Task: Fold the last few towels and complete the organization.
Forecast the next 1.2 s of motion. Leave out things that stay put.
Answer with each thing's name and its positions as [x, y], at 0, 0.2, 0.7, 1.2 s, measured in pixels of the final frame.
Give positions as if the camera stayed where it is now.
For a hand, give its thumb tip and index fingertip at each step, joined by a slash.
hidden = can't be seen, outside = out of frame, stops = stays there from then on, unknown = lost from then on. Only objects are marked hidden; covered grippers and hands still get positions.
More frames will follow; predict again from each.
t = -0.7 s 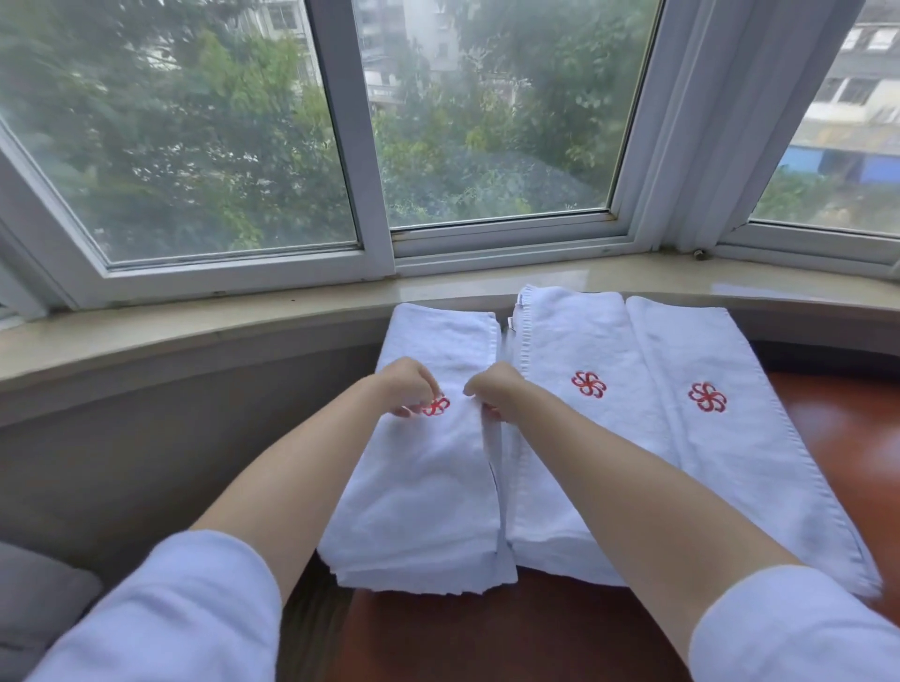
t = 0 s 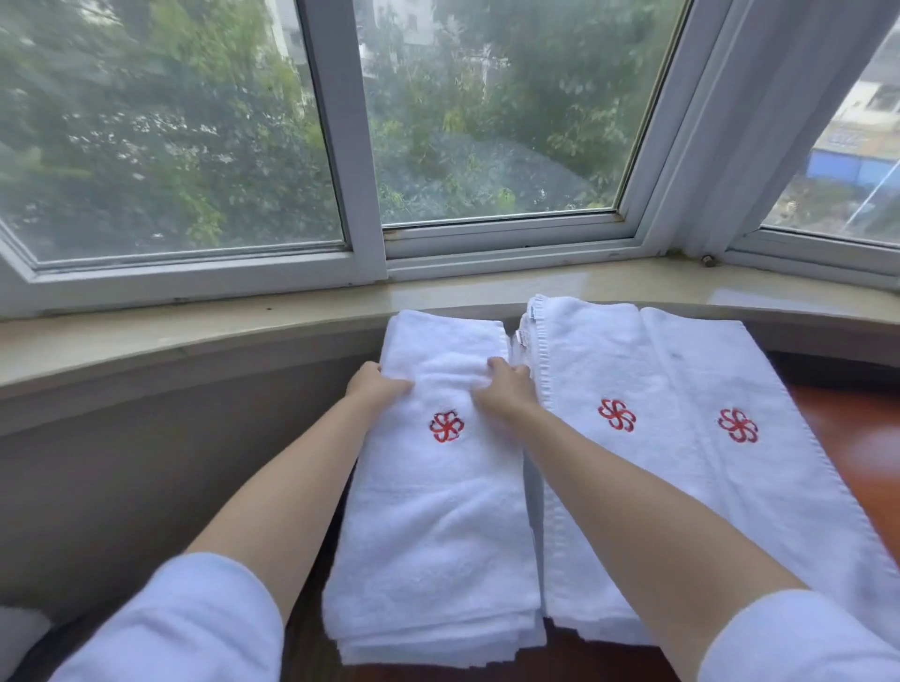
folded white towel with red flower logo: [440, 461] [439, 458] [446, 474] [450, 486]
left hand: [411, 384]/[394, 384] [414, 419]/[387, 413] [394, 528]/[342, 500] [605, 491]/[594, 461]
right hand: [482, 391]/[487, 368] [482, 417]/[499, 385] [485, 585]/[479, 545] [688, 510]/[686, 478]

